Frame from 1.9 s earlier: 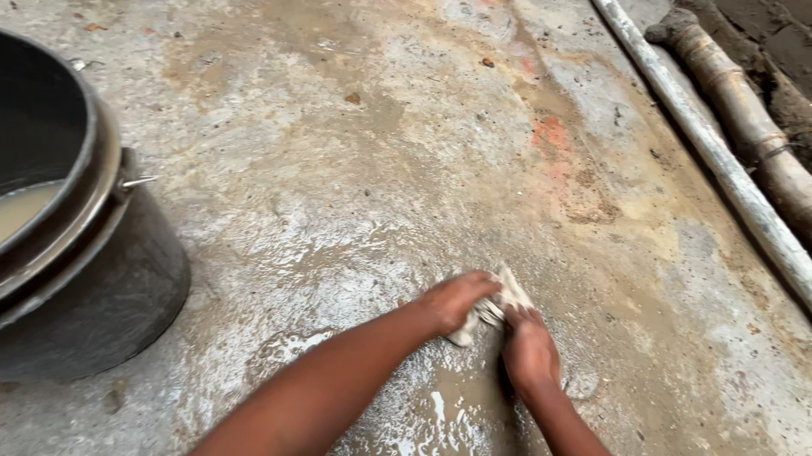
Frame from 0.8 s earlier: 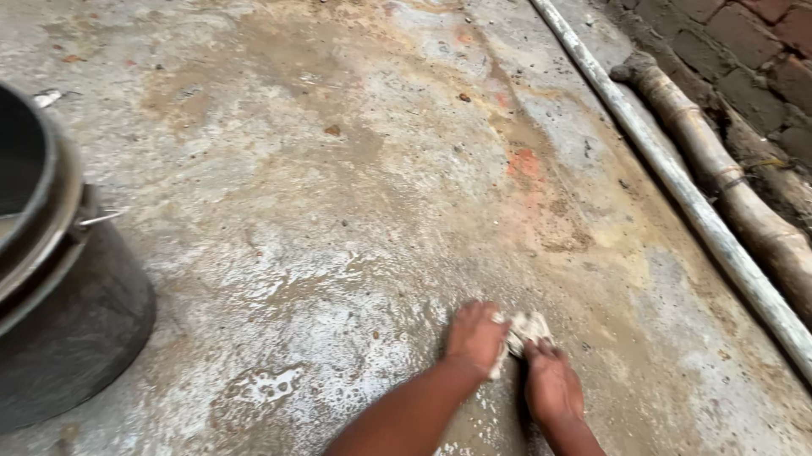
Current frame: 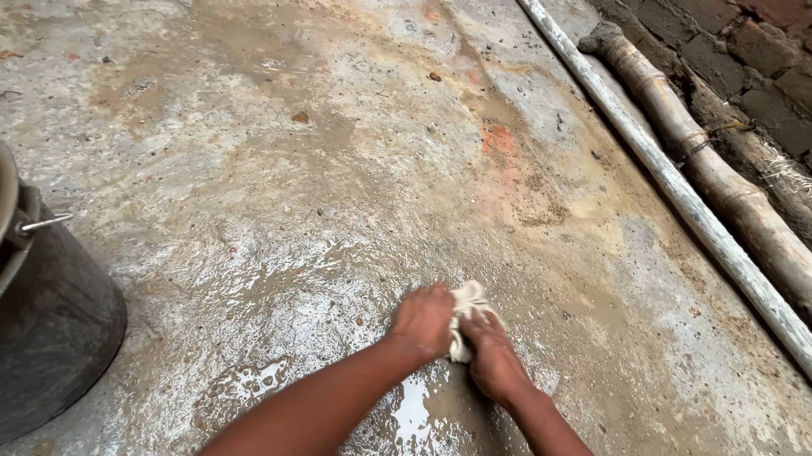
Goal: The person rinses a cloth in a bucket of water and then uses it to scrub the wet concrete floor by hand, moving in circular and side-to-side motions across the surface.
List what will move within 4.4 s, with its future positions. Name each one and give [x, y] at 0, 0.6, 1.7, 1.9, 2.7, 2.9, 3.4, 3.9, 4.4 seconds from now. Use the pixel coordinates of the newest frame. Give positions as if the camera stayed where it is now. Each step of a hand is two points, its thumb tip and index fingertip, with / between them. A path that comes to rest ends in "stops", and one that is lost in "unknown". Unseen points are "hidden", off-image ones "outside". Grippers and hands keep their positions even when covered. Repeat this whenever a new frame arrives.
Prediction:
off-white wet cloth: [467, 314] [505, 315] [487, 301] [477, 301] [428, 301] [499, 325] [471, 302] [485, 294] [534, 354]
left hand: [435, 332]/[434, 312] [472, 342]/[504, 308] [473, 323]/[486, 310] [449, 323]/[469, 305] [418, 323]/[434, 307] [480, 341]/[499, 333] [439, 317]/[462, 290] [459, 321]/[480, 288] [517, 344]/[523, 342]
right hand: [482, 350]/[460, 318] [512, 347]/[515, 321] [492, 341]/[494, 313] [480, 339]/[477, 307] [454, 325]/[448, 303] [518, 351]/[517, 332] [460, 328]/[472, 300] [468, 324]/[489, 300] [479, 366]/[531, 356]

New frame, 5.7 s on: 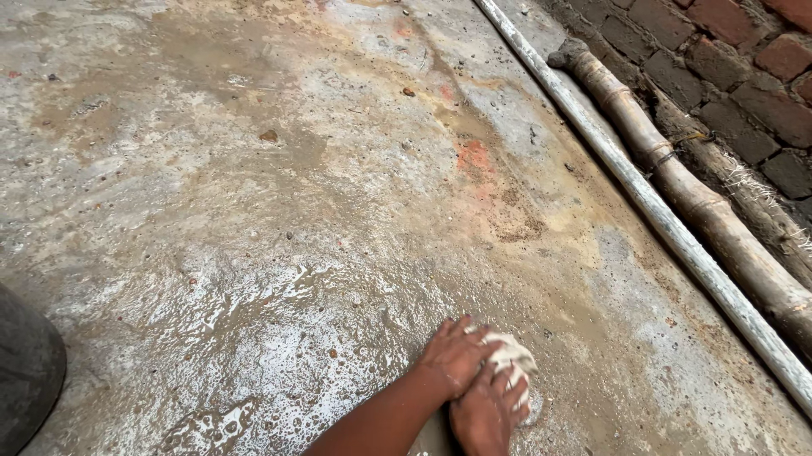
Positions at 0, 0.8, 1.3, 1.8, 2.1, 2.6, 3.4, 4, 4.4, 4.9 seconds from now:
off-white wet cloth: [507, 361] [472, 322] [466, 324] [436, 289] [508, 350] [444, 298] [507, 365] [424, 294] [491, 364] [447, 312]
left hand: [489, 360]/[501, 345] [440, 348]/[463, 309] [426, 358]/[454, 307] [421, 334]/[432, 277] [486, 358]/[497, 351] [424, 311]/[431, 285] [484, 374]/[503, 360] [399, 324]/[406, 281] [450, 372]/[486, 354] [425, 343]/[429, 293]
right hand: [451, 395]/[497, 361] [440, 365]/[469, 329] [428, 362]/[459, 324] [417, 337]/[442, 295] [471, 375]/[502, 357] [441, 343]/[441, 300] [447, 392]/[498, 372] [412, 352]/[425, 304] [428, 384]/[480, 368] [413, 358]/[442, 314]

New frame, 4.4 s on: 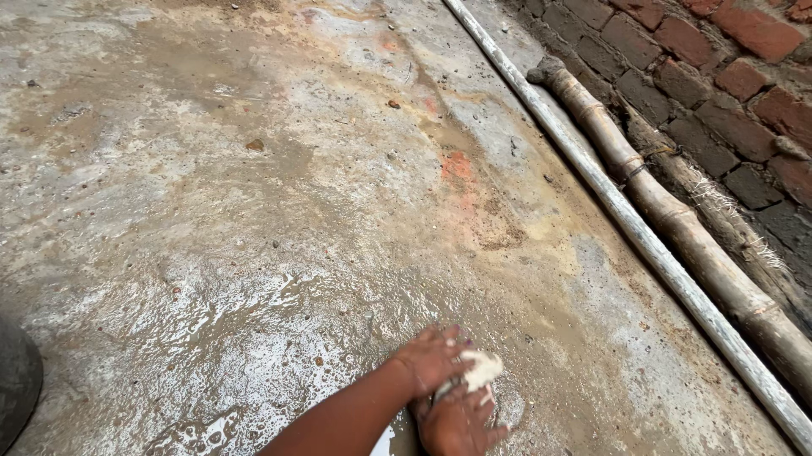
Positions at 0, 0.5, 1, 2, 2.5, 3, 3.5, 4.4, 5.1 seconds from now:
off-white wet cloth: [478, 372] [435, 321] [430, 323] [381, 317] [480, 380] [394, 320] [355, 313] [362, 322] [477, 364]
left hand: [438, 382]/[474, 363] [414, 353]/[417, 303] [406, 372]/[419, 308] [386, 379]/[358, 303] [436, 422]/[477, 368] [351, 345]/[375, 296] [322, 335]/[339, 297] [361, 356]/[360, 309] [453, 364]/[457, 351]
right hand: [417, 394]/[468, 377] [401, 368]/[430, 323] [400, 370]/[431, 332] [365, 380]/[376, 326] [428, 411]/[476, 382] [406, 356]/[393, 321] [377, 345]/[357, 320] [388, 350]/[371, 322] [467, 388]/[468, 361]

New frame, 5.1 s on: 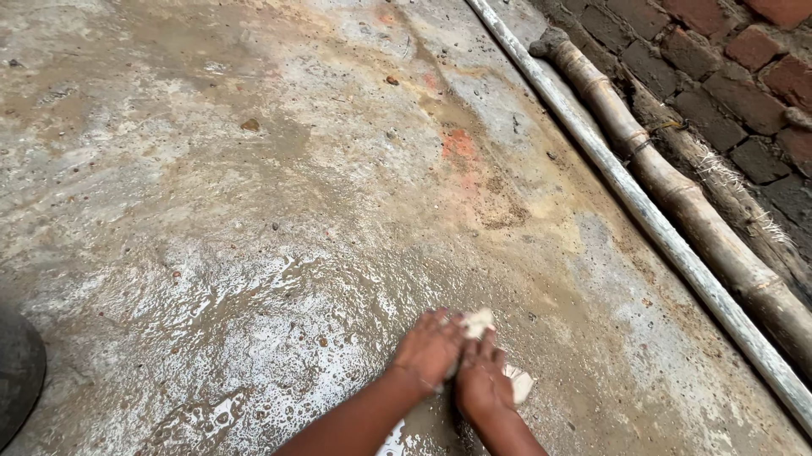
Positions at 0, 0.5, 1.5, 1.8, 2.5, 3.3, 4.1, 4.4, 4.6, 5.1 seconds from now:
off-white wet cloth: [480, 342] [439, 308] [541, 336] [506, 362] [493, 326] [460, 296] [527, 340] [474, 303] [461, 298] [525, 351]
left hand: [456, 343]/[459, 330] [425, 345]/[434, 290] [523, 329]/[532, 316] [468, 363]/[514, 338] [496, 354]/[509, 326] [435, 318]/[452, 300] [483, 346]/[521, 333] [449, 317]/[473, 299] [437, 309]/[458, 293] [480, 353]/[530, 338]
right hand: [469, 366]/[470, 340] [457, 330]/[451, 307] [557, 366]/[557, 362] [501, 381]/[520, 359] [523, 361]/[519, 338] [481, 332]/[470, 294] [540, 361]/[538, 340] [485, 332]/[475, 294] [471, 322]/[462, 297] [542, 360]/[534, 371]

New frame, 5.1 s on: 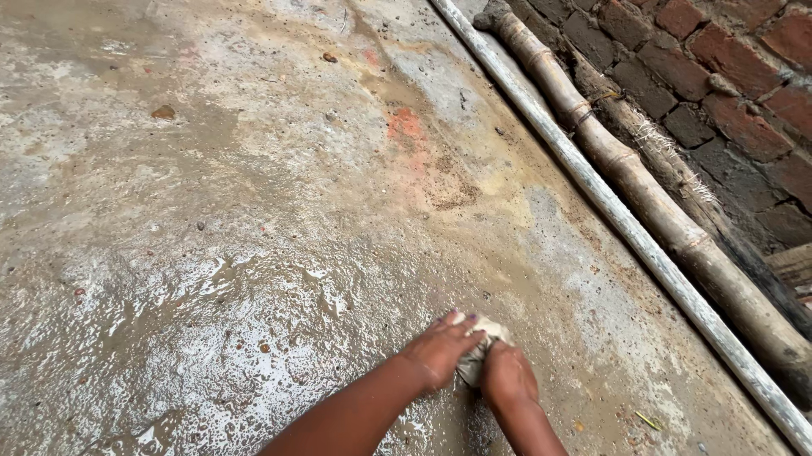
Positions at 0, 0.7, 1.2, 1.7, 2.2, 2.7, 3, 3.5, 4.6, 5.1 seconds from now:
off-white wet cloth: [478, 342] [403, 306] [481, 347] [401, 310] [435, 327] [355, 325] [329, 314] [391, 304] [399, 311] [328, 287]
left hand: [431, 351]/[483, 330] [366, 305]/[395, 286] [456, 355]/[481, 339] [359, 325]/[391, 303] [393, 350]/[434, 318] [321, 376]/[334, 326] [313, 366]/[320, 318] [380, 326]/[397, 297] [388, 344]/[409, 322] [322, 313]/[310, 281]
right hand: [496, 349]/[489, 360] [433, 323]/[415, 305] [504, 351]/[495, 367] [423, 318]/[406, 309] [450, 347]/[454, 321] [394, 356]/[360, 305] [327, 341]/[321, 307] [391, 333]/[411, 300] [399, 330]/[415, 297] [329, 318]/[333, 270]

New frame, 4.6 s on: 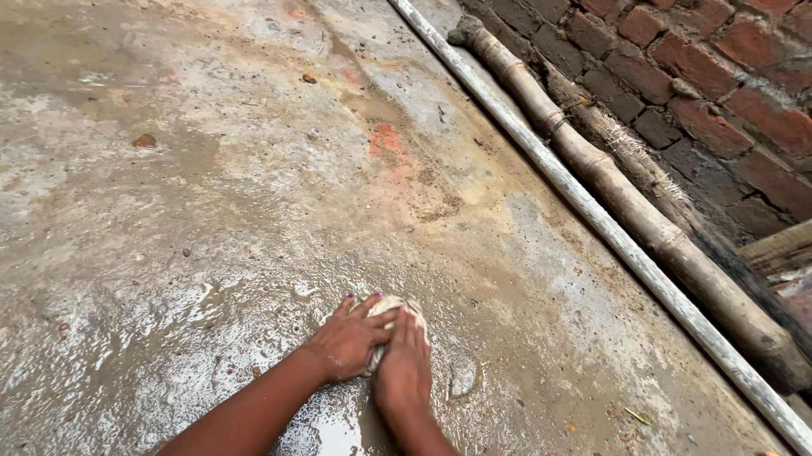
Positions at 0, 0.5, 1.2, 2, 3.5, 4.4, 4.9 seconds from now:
off-white wet cloth: [388, 323] [316, 304] [308, 317] [328, 298] [401, 316] [512, 333] [463, 305]
left hand: [378, 357]/[399, 333] [312, 330]/[298, 299] [299, 341]/[300, 304] [317, 325]/[330, 295] [409, 329]/[409, 303] [510, 342]/[513, 324] [463, 315]/[452, 295]
right hand: [389, 342]/[404, 307] [319, 335]/[320, 286] [312, 334]/[316, 296] [320, 329]/[337, 297] [433, 337]/[419, 299] [511, 354]/[517, 332] [468, 319]/[459, 298]

